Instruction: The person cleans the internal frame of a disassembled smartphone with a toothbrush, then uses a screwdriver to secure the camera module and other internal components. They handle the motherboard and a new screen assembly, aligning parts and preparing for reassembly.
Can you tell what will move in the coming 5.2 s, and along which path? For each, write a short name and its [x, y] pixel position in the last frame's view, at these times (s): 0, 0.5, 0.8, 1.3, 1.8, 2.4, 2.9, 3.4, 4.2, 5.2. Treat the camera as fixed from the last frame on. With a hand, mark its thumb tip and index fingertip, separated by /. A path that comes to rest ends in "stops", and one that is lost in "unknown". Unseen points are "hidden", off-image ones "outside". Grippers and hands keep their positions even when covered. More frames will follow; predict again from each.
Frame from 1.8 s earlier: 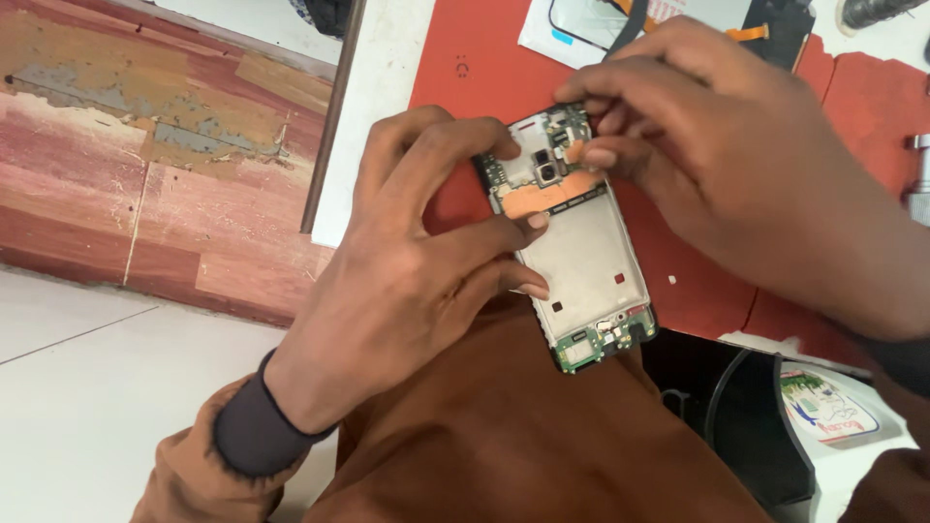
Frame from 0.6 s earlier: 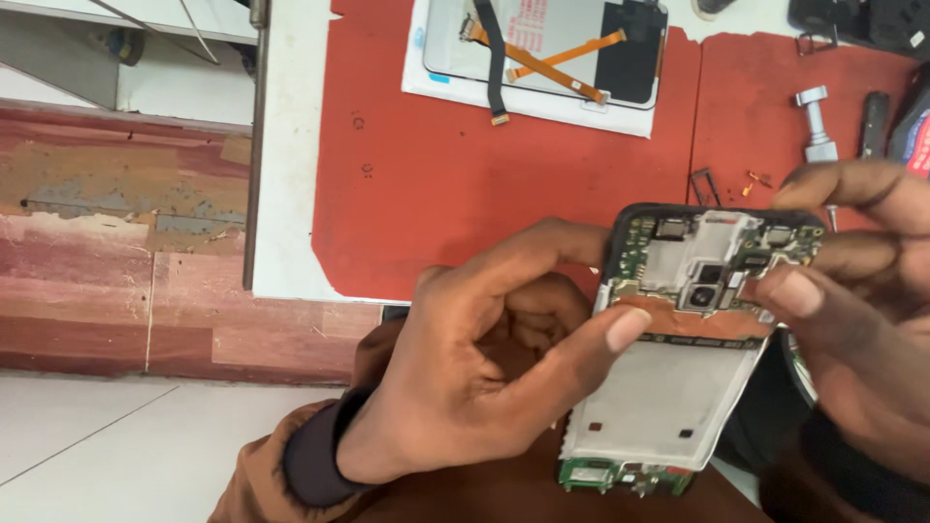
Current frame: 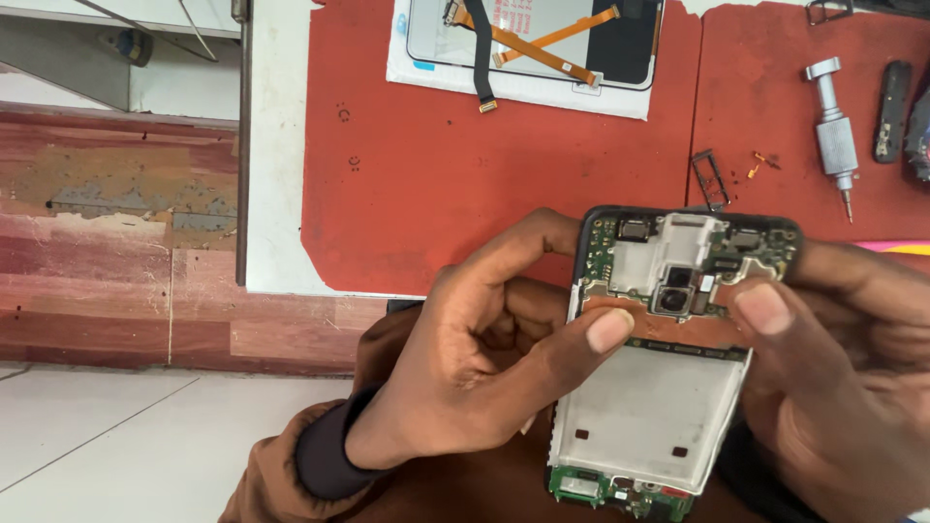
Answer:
disassembled smartphone frame: [664, 359] [643, 357] [598, 331] [455, 267] [464, 269] [464, 272] [463, 272] [493, 285] [481, 283] [474, 270]
silver precision screwdriver: [834, 137] [834, 137] [834, 137] [834, 137] outside [875, 129] [879, 129] [622, 139] [604, 139] [568, 208]
left hand: [604, 325]/[608, 273] [595, 326]/[587, 268] [590, 314]/[597, 238] [459, 213]/[456, 183] [464, 209]/[466, 184] [470, 215]/[469, 187] [468, 224]/[470, 192] [511, 245]/[521, 203] [489, 248]/[503, 203] [477, 233]/[488, 212]
right hand: [750, 290]/[748, 256] [702, 299]/[723, 243] [651, 279]/[656, 236] [873, 153]/[929, 120] outside [831, 187]/outside [846, 179]/outside [599, 160]/[733, 30] [572, 159]/[717, 33] [577, 211]/[783, 99]

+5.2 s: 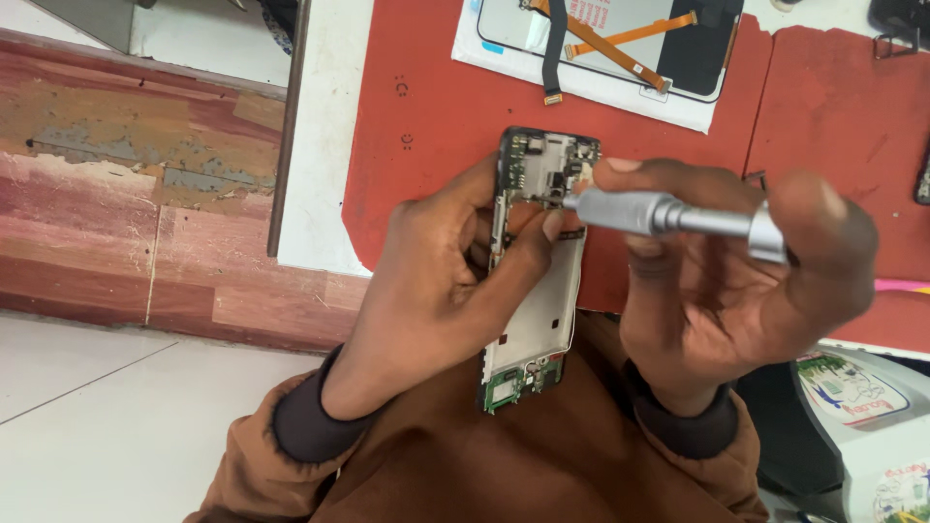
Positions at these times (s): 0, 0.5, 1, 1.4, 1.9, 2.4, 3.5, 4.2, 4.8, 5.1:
disassembled smartphone frame: [538, 266] [544, 276] [543, 276] [541, 274] [542, 278] [539, 276] [548, 262] [548, 294] [542, 305] [543, 295]
silver precision screwdriver: [657, 215] [671, 175] [650, 192] [647, 182] [642, 177] [633, 175] [834, 143] [928, 150] outside outside
left hand: [548, 227]/[560, 206] [555, 228]/[564, 197] [562, 222]/[566, 191] [552, 225]/[563, 203] [550, 234]/[561, 205] [561, 237]/[557, 195] [571, 236]/[567, 184] [571, 267]/[572, 208] [561, 265]/[564, 200] [563, 266]/[565, 204]
right hand: [666, 219]/outside [661, 198]/[911, 102] [641, 212]/[863, 119] [632, 209]/[836, 112] [623, 201]/[808, 104] [623, 184]/[753, 110] [753, 220]/[844, 171] [889, 162]/[890, 164] [654, 274]/[653, 191] [623, 277]/[631, 206]

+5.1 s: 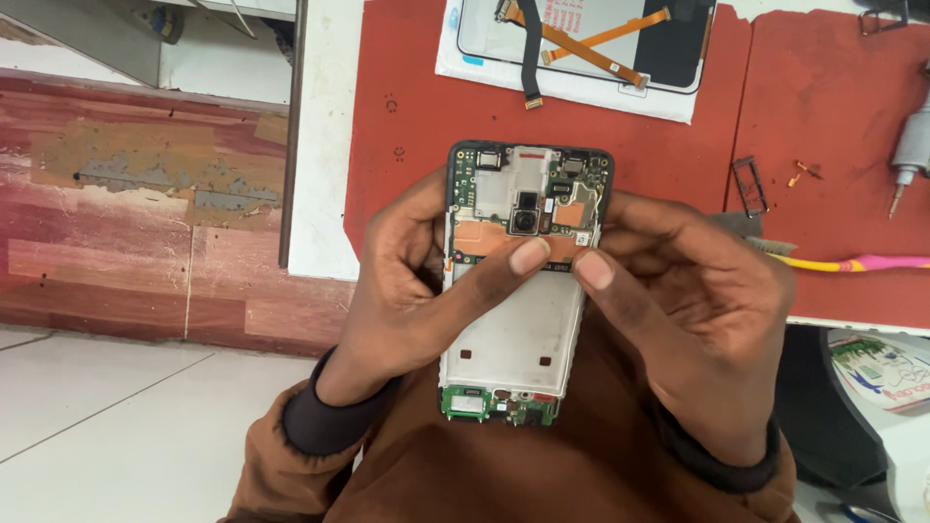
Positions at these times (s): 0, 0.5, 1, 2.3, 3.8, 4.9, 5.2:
disassembled smartphone frame: [519, 283] [530, 296] [532, 291] [583, 273] [512, 247] [571, 297] [566, 294]
left hand: [531, 254]/[533, 197] [547, 280]/[547, 226] [552, 275]/[549, 223] [641, 246]/[603, 182] [364, 113]/[510, 89] [478, 184]/[593, 169] [475, 184]/[587, 166]
right hand: [593, 262]/[599, 194] [637, 238]/[624, 203] [615, 223]/[614, 198] [668, 254]/[663, 196] [600, 413]/[572, 384] [562, 232]/[600, 184] [553, 233]/[586, 183]

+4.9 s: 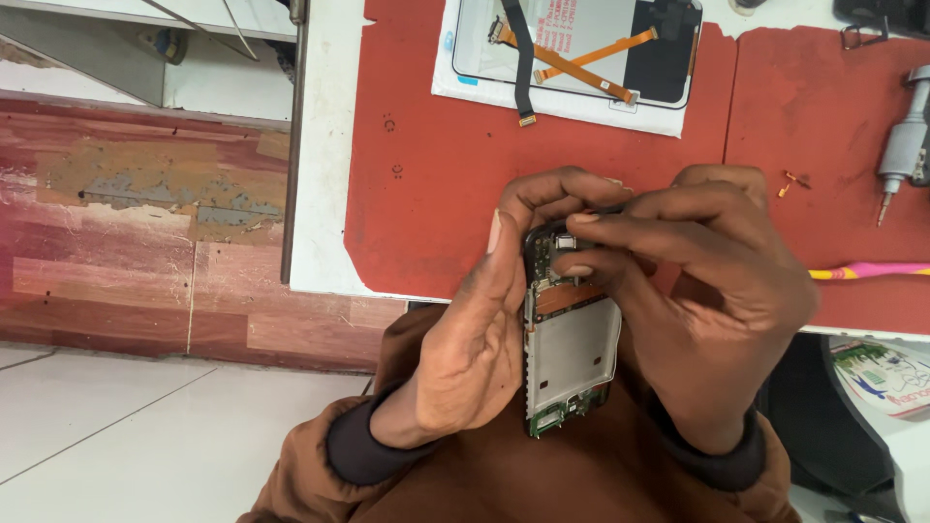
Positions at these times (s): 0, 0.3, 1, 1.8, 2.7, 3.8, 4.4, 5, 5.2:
disassembled smartphone frame: [573, 320] [567, 317] [570, 312] [570, 316] [558, 326] [565, 346] [568, 357] [570, 357] [576, 357]
left hand: [478, 213]/[591, 193] [476, 212]/[585, 189] [481, 216]/[578, 194] [483, 214]/[577, 200] [532, 234]/[586, 191] [549, 228]/[598, 193] [568, 306]/[589, 228] [570, 305]/[591, 219] [548, 280]/[550, 161]
right hand: [562, 255]/[598, 209] [554, 255]/[584, 208] [563, 236]/[591, 216] [553, 240]/[574, 222] [595, 247]/[603, 210] [653, 295]/[632, 234] [640, 298]/[625, 244] [644, 302]/[632, 247] [653, 302]/[643, 246]

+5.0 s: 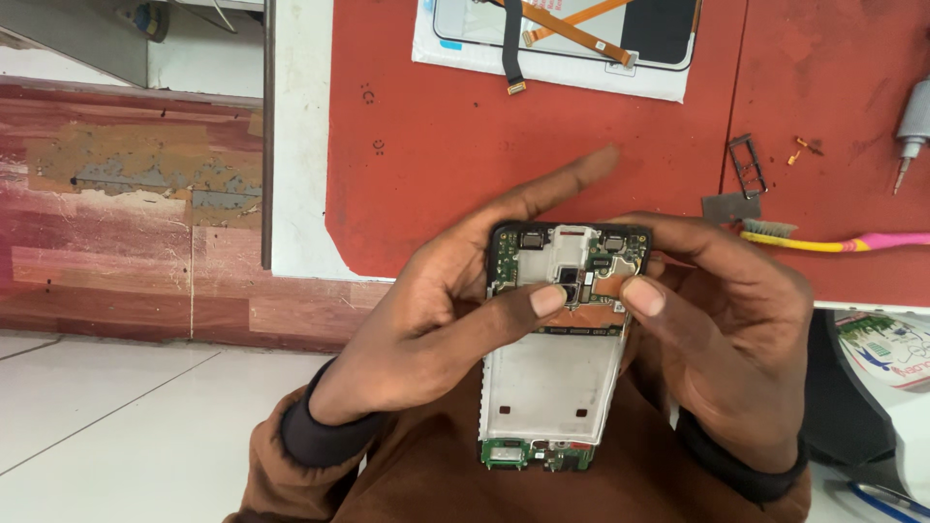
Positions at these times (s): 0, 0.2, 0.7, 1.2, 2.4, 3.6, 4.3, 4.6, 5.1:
disassembled smartphone frame: [559, 346] [568, 344] [643, 316] [643, 314] [634, 328] [766, 265] [709, 279] [674, 289] [667, 289]
left hand: [556, 291]/[581, 195] [531, 265]/[533, 131] [492, 291]/[520, 329] [517, 311]/[524, 339] [480, 230]/[479, 210] [402, 362]/[401, 366] [395, 258]/[409, 229] [275, 176]/[287, 156] [427, 133]/[413, 108]
right hand: [641, 285]/[629, 224] [650, 285]/[641, 223] [758, 259]/[740, 208] [758, 257]/[738, 207] [754, 263]/[726, 217] [907, 232]/[834, 207] [851, 234]/[821, 192] [810, 236]/[779, 196] [803, 234]/[771, 188]

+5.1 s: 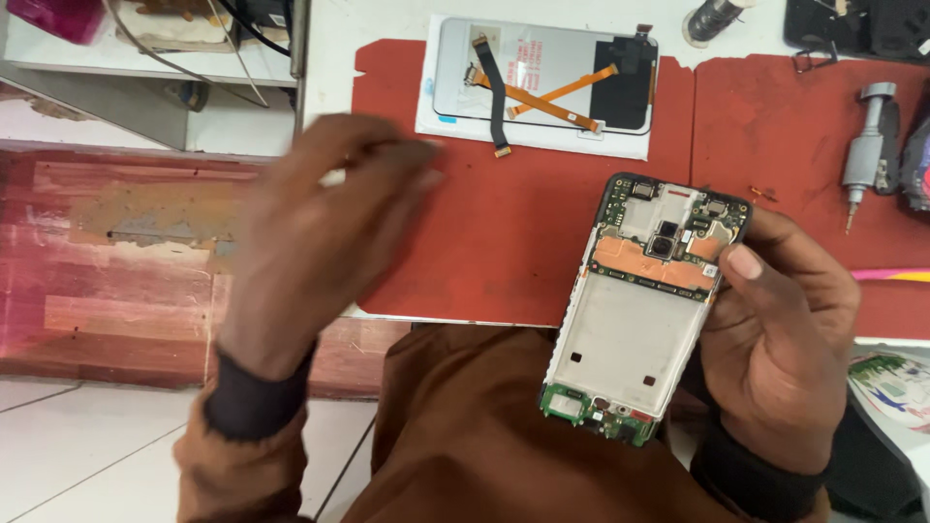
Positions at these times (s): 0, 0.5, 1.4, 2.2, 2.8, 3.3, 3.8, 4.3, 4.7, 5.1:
disassembled smartphone frame: [642, 305] [637, 309] [579, 332] [516, 322] [518, 315] [516, 319] [519, 318] [511, 323] [511, 327] [519, 324]
silver precision screwdriver: [865, 155] [865, 155] [865, 155] [873, 140] [826, 158] [620, 210] [610, 221] [553, 258] [576, 233] [626, 226]
left hand: [435, 182]/[425, 163] [461, 152]/[447, 149] [377, 207]/[466, 138] [524, 235]/[560, 192] [486, 200]/[566, 189] [473, 195]/[558, 205] [480, 194]/[552, 205] [463, 192]/[551, 215] [430, 190]/[533, 230] [490, 192]/[551, 240]
right hand: [745, 253]/[717, 217] [738, 258]/[712, 223] [674, 263]/[643, 220] [854, 160]/[886, 143] [805, 218]/[896, 157] [587, 231]/[726, 135] [577, 247]/[710, 155] [561, 258]/[555, 227] [564, 248]/[583, 198] [621, 254]/[664, 172]

